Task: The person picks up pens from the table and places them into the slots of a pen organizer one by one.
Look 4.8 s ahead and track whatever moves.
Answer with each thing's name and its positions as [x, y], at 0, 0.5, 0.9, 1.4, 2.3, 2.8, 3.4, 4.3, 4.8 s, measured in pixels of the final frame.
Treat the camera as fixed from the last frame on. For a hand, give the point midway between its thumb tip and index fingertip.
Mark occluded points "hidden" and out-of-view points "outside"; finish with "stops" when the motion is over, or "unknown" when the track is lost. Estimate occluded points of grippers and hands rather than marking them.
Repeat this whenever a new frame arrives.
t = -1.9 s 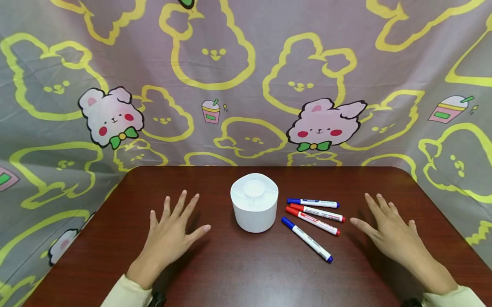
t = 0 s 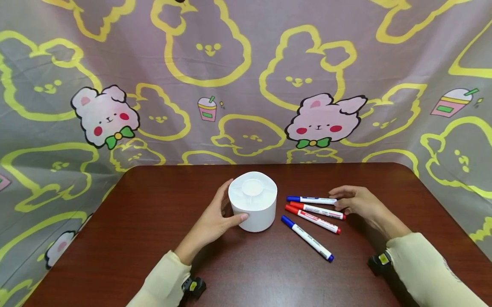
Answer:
blue-capped white marker: [312, 200] [312, 200] [311, 200] [313, 196] [316, 188] [313, 184] [304, 178] [284, 178] [275, 184]
right hand: [331, 199] [331, 203] [330, 203] [331, 196] [335, 182] [332, 173] [325, 163] [295, 158] [282, 163]

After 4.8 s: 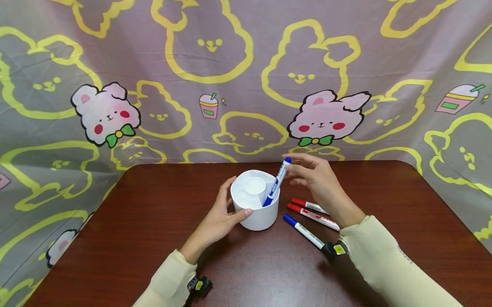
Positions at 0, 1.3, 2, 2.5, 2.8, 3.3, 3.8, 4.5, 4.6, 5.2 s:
blue-capped white marker: [278, 182] [273, 191] [273, 189] [272, 187] [272, 185] [271, 182] [267, 179] [262, 174] [261, 172] [256, 169]
right hand: [284, 161] [276, 176] [283, 174] [307, 177] [320, 184] [340, 197] [338, 205] [336, 211] [335, 212] [335, 216]

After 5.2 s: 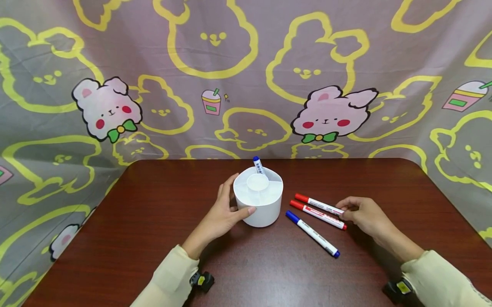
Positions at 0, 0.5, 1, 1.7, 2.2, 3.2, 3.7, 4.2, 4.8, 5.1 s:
red-capped white marker: [322, 205] [322, 203] [323, 199] [324, 193] [325, 186] [315, 169] [301, 167] [288, 175] [278, 181] [277, 183]
right hand: [339, 214] [340, 212] [340, 202] [344, 191] [344, 183] [336, 154] [316, 150] [298, 155] [282, 165] [280, 168]

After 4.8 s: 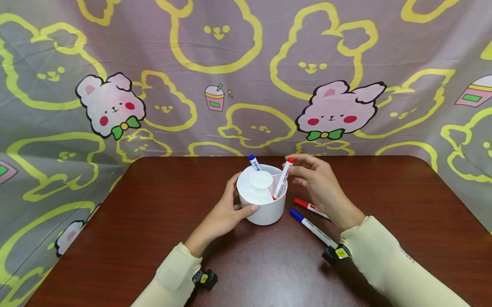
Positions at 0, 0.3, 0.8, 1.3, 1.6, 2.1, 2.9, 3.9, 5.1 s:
blue-capped white marker: [255, 164] [255, 164] [255, 164] [255, 164] [252, 164] [249, 166] [246, 169] [241, 174] [238, 182]
red-capped white marker: [282, 179] [281, 181] [280, 183] [279, 182] [279, 181] [278, 177] [275, 172] [268, 166] [260, 164]
right hand: [286, 163] [284, 166] [283, 169] [285, 170] [294, 169] [322, 184] [340, 203] [340, 217] [341, 221]

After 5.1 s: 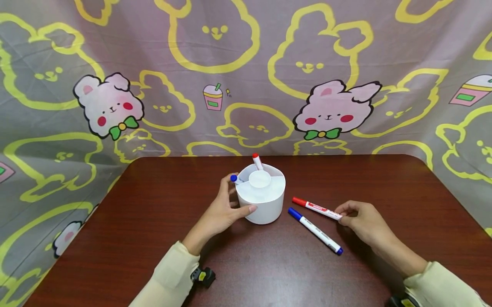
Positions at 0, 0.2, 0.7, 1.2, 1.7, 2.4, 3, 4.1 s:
red-capped white marker: [320, 210] [320, 208] [322, 205] [326, 199] [326, 180] [312, 161] [289, 163] [278, 174]
right hand: [338, 220] [339, 216] [339, 207] [344, 192] [344, 166] [326, 140] [298, 140] [280, 160]

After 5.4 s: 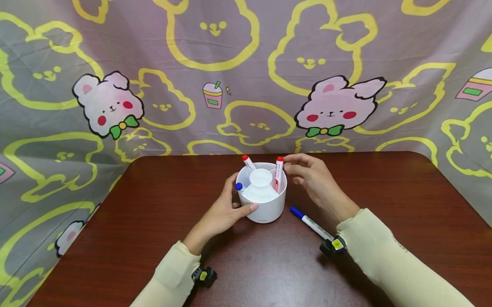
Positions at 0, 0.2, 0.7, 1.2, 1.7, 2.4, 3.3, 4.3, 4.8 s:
blue-capped white marker: [241, 188] [241, 188] [242, 189] [246, 192] [252, 195] [257, 196] [260, 196] [268, 196] [270, 195]
red-capped white marker: [249, 163] [249, 163] [247, 163] [244, 166] [241, 170] [239, 174] [239, 175] [238, 181] [239, 184]
red-capped white marker: [278, 175] [278, 175] [277, 173] [274, 169] [270, 166] [265, 163] [262, 161] [255, 162] [253, 162]
blue-capped white marker: [314, 226] [314, 226] [314, 226] [314, 226] [314, 226] [317, 229] [316, 222] [330, 192] [326, 175]
right hand: [284, 164] [292, 166] [313, 181] [323, 205] [323, 229] [329, 240] [335, 227] [349, 181] [346, 159]

